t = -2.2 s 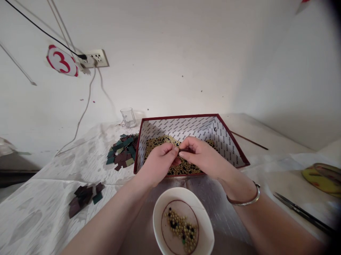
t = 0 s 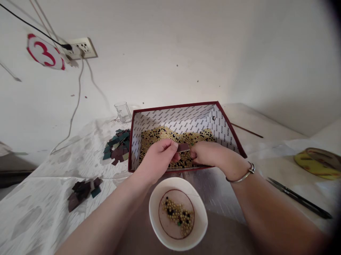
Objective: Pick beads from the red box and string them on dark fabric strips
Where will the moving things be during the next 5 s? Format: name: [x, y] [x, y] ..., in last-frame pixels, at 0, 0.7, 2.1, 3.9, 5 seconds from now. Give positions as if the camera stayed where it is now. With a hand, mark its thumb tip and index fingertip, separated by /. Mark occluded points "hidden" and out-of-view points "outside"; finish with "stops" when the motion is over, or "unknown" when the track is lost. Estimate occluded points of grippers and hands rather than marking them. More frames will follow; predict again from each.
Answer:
dark brown strip: [183, 147] [183, 148] [174, 141] [180, 143] [180, 145]
left hand: [178, 143]/[179, 156] [178, 145]/[179, 157] [172, 138]/[173, 148] [175, 141]/[176, 153] [178, 142]/[178, 153]
right hand: [197, 161]/[196, 163] [197, 161]/[194, 164] [177, 141]/[175, 139] [194, 160]/[193, 161] [184, 141]/[185, 143]

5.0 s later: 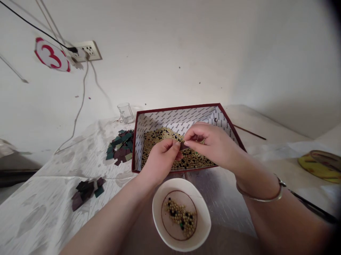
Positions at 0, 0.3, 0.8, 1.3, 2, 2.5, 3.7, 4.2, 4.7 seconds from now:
right hand: [187, 142]/[188, 144] [183, 142]/[183, 147] [182, 143]/[178, 141] [182, 146]/[182, 145] [182, 141]/[184, 146] [181, 140]/[184, 146] [198, 164]/[195, 164] [197, 159]/[195, 159] [185, 143]/[184, 146]

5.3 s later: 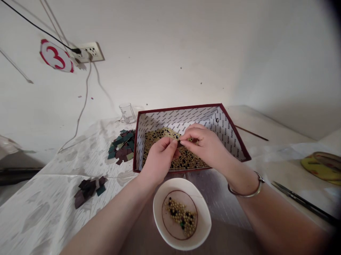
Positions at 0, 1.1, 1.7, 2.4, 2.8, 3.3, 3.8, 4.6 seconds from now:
dark brown strip: [180, 144] [182, 147] [183, 146] [184, 144] [176, 137] [180, 140] [183, 143] [179, 145]
right hand: [183, 141]/[182, 144] [182, 143]/[185, 146] [183, 142]/[185, 146] [186, 135]/[189, 141] [185, 166]/[187, 169] [192, 163]/[193, 163] unknown

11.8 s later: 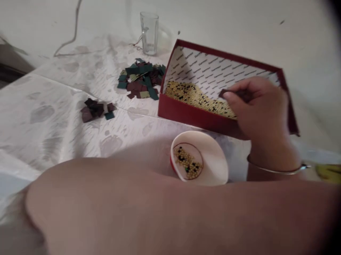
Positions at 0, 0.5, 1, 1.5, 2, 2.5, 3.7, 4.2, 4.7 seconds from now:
dark brown strip: [237, 95] [240, 94] [238, 86] [242, 82] [236, 89] [235, 90] [225, 97] [226, 91] [222, 80]
right hand: [229, 94]/[230, 93] [226, 94]/[228, 93] [235, 86]/[232, 89] [243, 79]/[237, 90] [236, 82]/[232, 88] [232, 87]/[229, 91] [222, 101]/[223, 98] [227, 89]/[225, 95] [255, 82]/[251, 83]

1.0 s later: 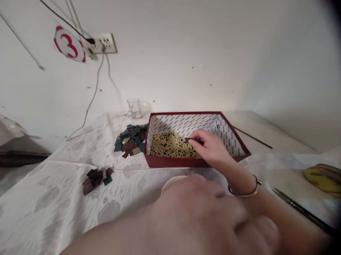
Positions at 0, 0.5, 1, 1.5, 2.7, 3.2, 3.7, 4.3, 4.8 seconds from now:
dark brown strip: [193, 140] [193, 138] [192, 143] [191, 144] [189, 148] [187, 145] [182, 139] stops
left hand: [246, 226]/[246, 217] [185, 147]/[191, 142] [186, 148]/[186, 150] [183, 146]/[181, 152] [181, 146]/[179, 154] [182, 147]/[180, 154] [177, 140]/[178, 147] stops
right hand: [191, 141]/[190, 142] [192, 137]/[193, 143] [190, 139]/[189, 143] [188, 144]/[187, 147] [188, 151]/[187, 150] [187, 144]/[187, 148] [193, 144]/[191, 146] [195, 155]/[192, 160] [196, 147]/[199, 153]

